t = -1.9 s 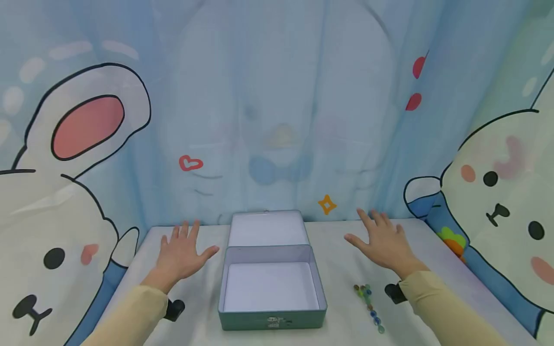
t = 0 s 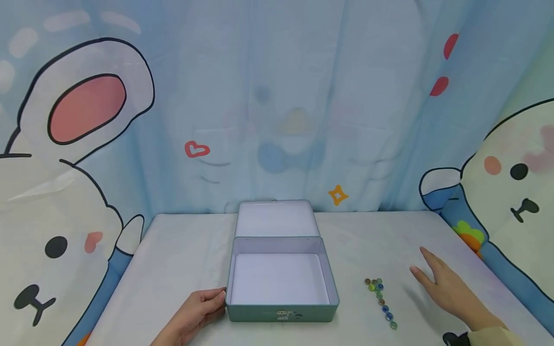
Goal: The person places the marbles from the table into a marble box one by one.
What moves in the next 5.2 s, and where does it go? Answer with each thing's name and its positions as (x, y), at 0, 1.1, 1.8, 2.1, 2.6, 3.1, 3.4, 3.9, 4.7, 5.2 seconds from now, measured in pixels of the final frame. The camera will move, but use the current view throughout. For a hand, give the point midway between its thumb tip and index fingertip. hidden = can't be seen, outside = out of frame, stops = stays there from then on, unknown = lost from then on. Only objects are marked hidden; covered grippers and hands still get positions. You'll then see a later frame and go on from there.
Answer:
green glass marble: (379, 281) (378, 280) (385, 270) (350, 256) (278, 266) (276, 279) (275, 289) (272, 314) stops
right hand: (425, 255) (390, 275) (396, 262) (364, 246) (299, 258) (294, 269) (293, 268) (292, 262) (395, 261) (387, 278)

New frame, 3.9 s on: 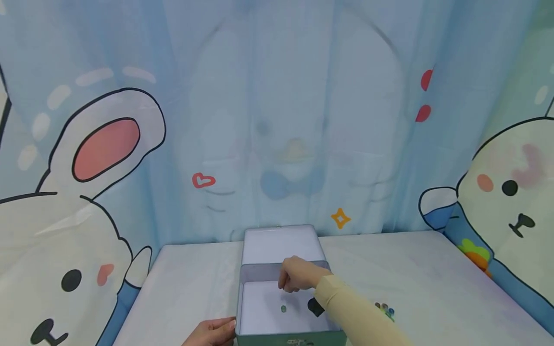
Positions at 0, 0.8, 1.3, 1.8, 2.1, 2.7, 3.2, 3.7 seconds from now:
brown glass marble: (384, 307) (384, 307) (383, 306) (382, 306) (382, 298) (369, 274) (309, 271) hidden
right hand: (299, 286) (402, 280) (396, 299) (395, 302) (396, 293) (382, 268) (323, 266) (317, 292)

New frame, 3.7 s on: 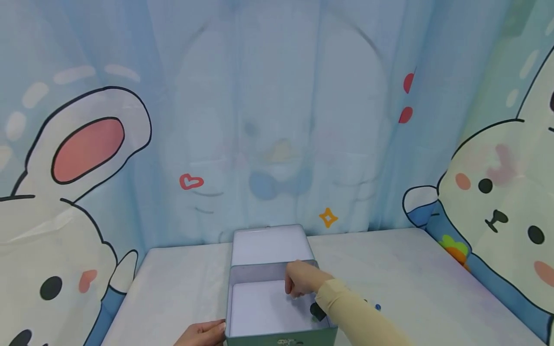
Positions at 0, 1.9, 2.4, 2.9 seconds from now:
blue glass marble: (377, 307) (377, 307) (376, 305) (377, 282)
right hand: (307, 291) (389, 298) (388, 297) (388, 275)

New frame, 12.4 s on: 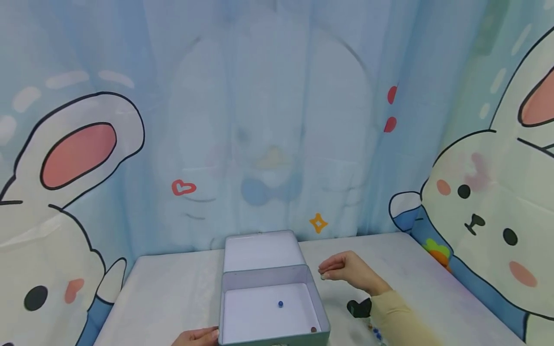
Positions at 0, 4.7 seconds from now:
right hand: (335, 269) (289, 278)

